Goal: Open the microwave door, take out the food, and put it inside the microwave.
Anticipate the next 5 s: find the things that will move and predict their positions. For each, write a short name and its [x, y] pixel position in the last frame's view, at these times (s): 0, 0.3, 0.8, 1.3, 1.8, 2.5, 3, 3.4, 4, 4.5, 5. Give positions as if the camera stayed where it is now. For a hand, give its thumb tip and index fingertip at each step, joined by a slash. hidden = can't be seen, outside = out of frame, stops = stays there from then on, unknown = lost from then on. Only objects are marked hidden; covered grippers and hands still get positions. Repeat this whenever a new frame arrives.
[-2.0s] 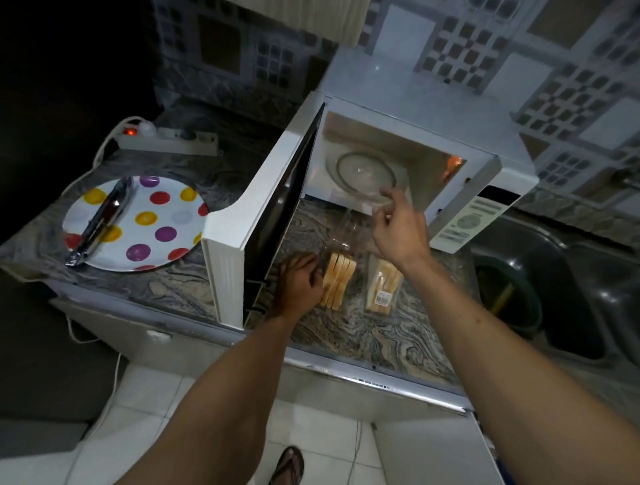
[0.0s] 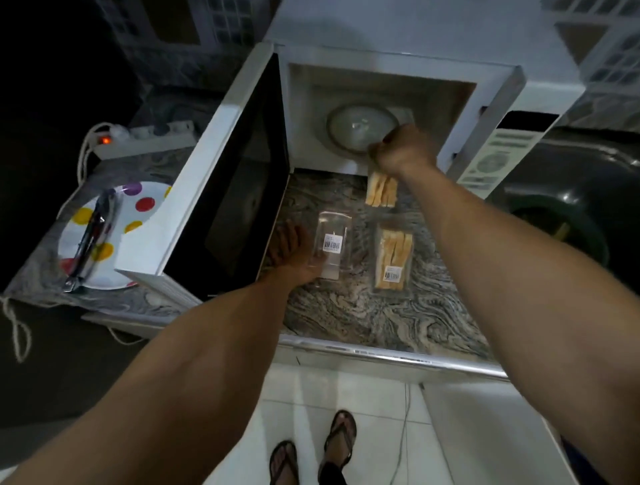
sliced sandwich: [382, 186] [380, 154] [379, 144] [379, 135] [381, 122] stops
sliced sandwich: [393, 259] [393, 259] [393, 259] [393, 259] [393, 259] [393, 259] [393, 259] [393, 259] [393, 259] [393, 259] [394, 244]
clear plastic sandwich box with barcode label: [331, 246] [331, 246] [331, 246] [331, 246] [331, 246] [337, 240] [333, 236] [334, 239] [328, 240] [325, 247] [318, 260]
clear plastic sandwich box with barcode label: [393, 260] [393, 260] [393, 260] [393, 260] [393, 260] [393, 260] [393, 260] [393, 260] [393, 260] [393, 260] [390, 246]
left hand: [326, 254]/[300, 225] [327, 259]/[300, 225] [324, 260]/[300, 226] [322, 258]/[300, 225] [322, 249]/[304, 225] [325, 266]/[315, 269] [322, 265]/[314, 269] [321, 265]/[311, 273] [319, 262]/[315, 254] [314, 283]/[316, 276] [324, 256]/[313, 261]
right hand: [369, 144]/[379, 151] [370, 112]/[380, 119] unknown

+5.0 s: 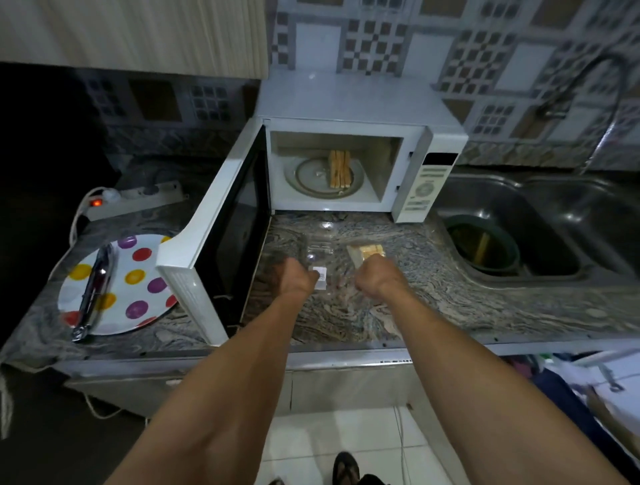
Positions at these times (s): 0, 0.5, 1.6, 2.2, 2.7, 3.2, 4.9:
sliced sandwich: [370, 254] [372, 266] [372, 272] [372, 275] [379, 264] [431, 260] hidden
clear plastic sandwich box with barcode label: [318, 268] [302, 261] stops
clear plastic sandwich box with barcode label: [367, 256] [373, 267] [374, 264] [365, 267] [367, 269] [371, 262] [371, 262]
left hand: [317, 270]/[308, 277] [375, 309]/[368, 307] [361, 292]/[357, 296] [354, 275]/[339, 267] [349, 275]/[339, 270] [355, 276]/[335, 269] [359, 268]/[331, 251]
right hand: [358, 277]/[361, 282] [389, 297]/[377, 295] [385, 216]/[382, 221] [348, 250]/[362, 240] [360, 247]/[361, 239] [405, 245]/[406, 239] unknown

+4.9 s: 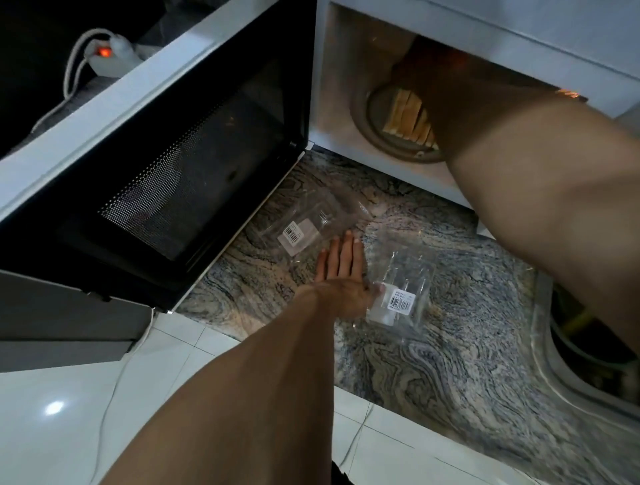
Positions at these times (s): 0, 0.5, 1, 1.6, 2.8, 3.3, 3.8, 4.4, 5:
clear plastic sandwich box with barcode label: [308, 226] [308, 226] [308, 226] [308, 226] [308, 226] [320, 211] [338, 195] [394, 46] outside
clear plastic sandwich box with barcode label: [401, 288] [401, 288] [401, 288] [393, 292] [381, 285] [380, 285] [414, 266] [570, 155] outside
left hand: [381, 281]/[357, 238] [382, 283]/[358, 239] [381, 280]/[356, 238] [361, 260]/[350, 240] [365, 321]/[345, 330] [334, 236]/[307, 177] [338, 231]/[314, 150] [420, 79]/outside outside

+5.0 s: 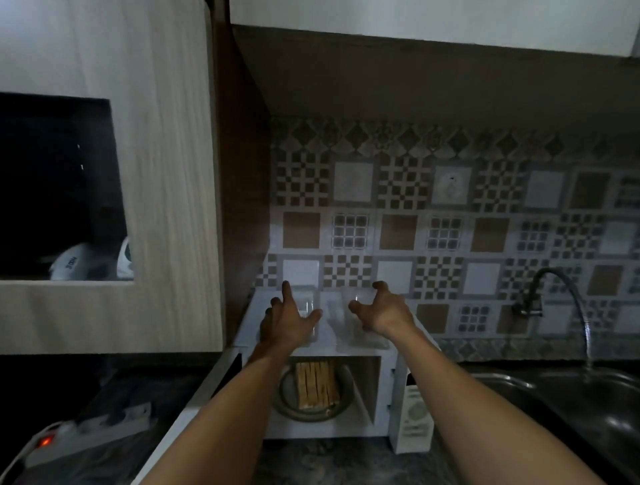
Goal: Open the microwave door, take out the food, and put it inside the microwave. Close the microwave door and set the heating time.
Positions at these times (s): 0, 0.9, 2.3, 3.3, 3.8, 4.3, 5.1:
white microwave door with dark window: [198, 425] [198, 425] outside [316, 426] [319, 406] [318, 402] [312, 397]
clear plastic sandwich box with barcode label: [365, 316] [349, 314] stops
left hand: [322, 308]/[284, 279] [316, 296]/[279, 284] [213, 439]/[235, 390] [325, 407]/[302, 355] [387, 423]/[370, 408] [406, 412]/[394, 415] [403, 401]/[386, 398]
right hand: [348, 299]/[373, 284] [345, 288]/[366, 277] outside [383, 407]/[385, 360] [384, 380]/[382, 339] [387, 368]/[380, 333] [384, 363]/[379, 332]

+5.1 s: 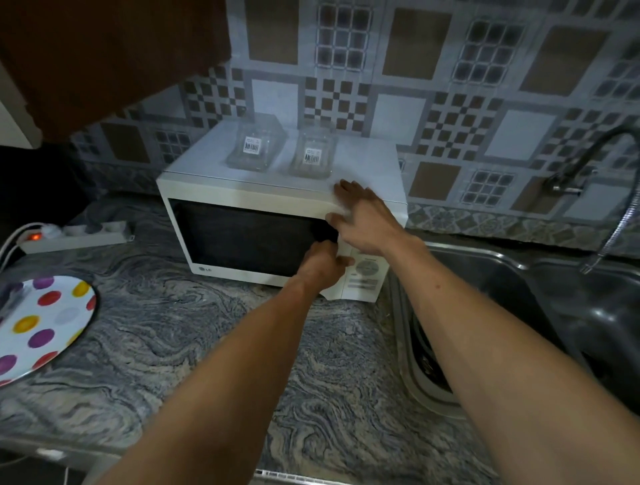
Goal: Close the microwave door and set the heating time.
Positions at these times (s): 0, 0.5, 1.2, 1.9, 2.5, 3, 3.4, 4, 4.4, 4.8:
left hand: [352, 257]/[338, 252] [352, 259]/[336, 254] [351, 258]/[333, 256] [231, 348]/[226, 319] stops
right hand: [329, 214]/[336, 180] [364, 271]/[379, 261] [371, 272]/[383, 270] [287, 353]/[311, 330] stops

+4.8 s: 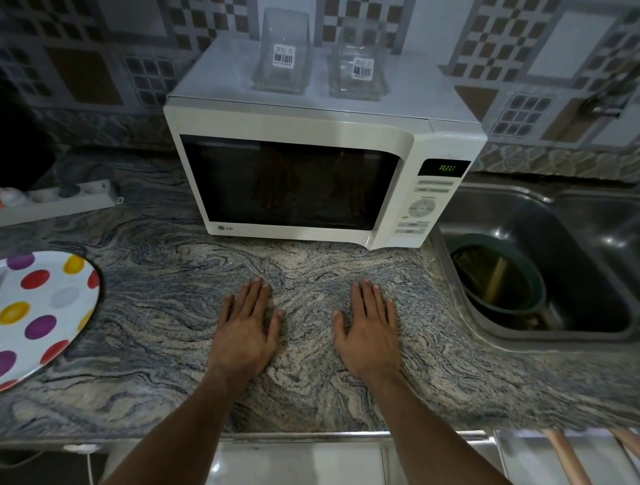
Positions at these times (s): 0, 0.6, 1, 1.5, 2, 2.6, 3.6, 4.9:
white microwave door with dark window: [290, 180] [290, 180] [290, 180] [290, 180] [290, 180] [295, 182] [294, 182] [306, 189]
left hand: [277, 311]/[265, 281] [277, 310]/[265, 282] [278, 311]/[266, 282] [284, 308]/[265, 283] [321, 267]/[307, 255] [414, 196]/[388, 197] [412, 194]/[391, 195] [326, 176]/[324, 148]
right hand: [340, 308]/[360, 280] [340, 309]/[359, 281] [340, 308]/[360, 280] [339, 307]/[357, 287] [392, 277]/[396, 266] [410, 233]/[428, 223] [445, 152]/[471, 100] [378, 157]/[398, 96]

